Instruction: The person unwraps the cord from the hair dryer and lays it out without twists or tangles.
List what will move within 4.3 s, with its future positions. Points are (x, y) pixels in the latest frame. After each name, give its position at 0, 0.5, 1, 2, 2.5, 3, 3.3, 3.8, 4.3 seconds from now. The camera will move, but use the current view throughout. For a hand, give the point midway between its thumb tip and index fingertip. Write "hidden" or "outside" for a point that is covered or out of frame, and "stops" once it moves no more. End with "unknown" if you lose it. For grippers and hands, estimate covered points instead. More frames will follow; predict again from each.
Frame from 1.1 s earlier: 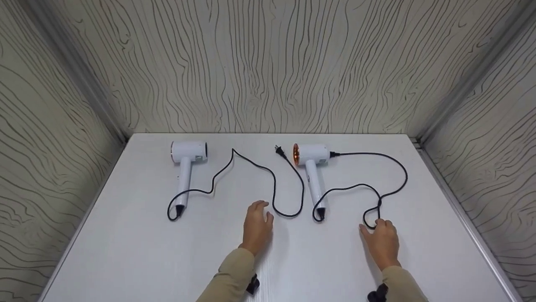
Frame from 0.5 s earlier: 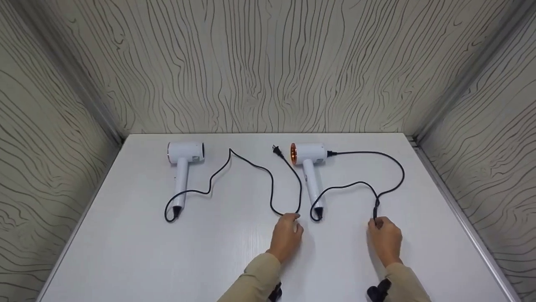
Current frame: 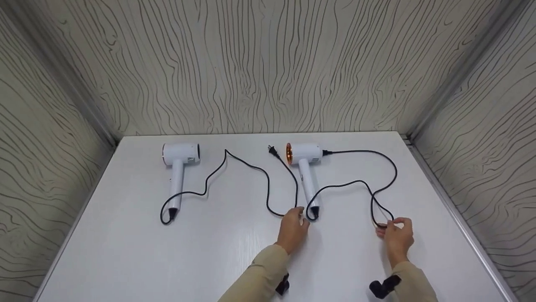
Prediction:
left hand: (311, 221) (315, 220) (316, 220) (326, 224) (324, 242) (330, 250) (337, 254) (331, 254) unknown
right hand: (396, 229) (393, 231) (386, 241) (414, 227) (422, 213) (438, 213) (429, 216) (414, 216) unknown

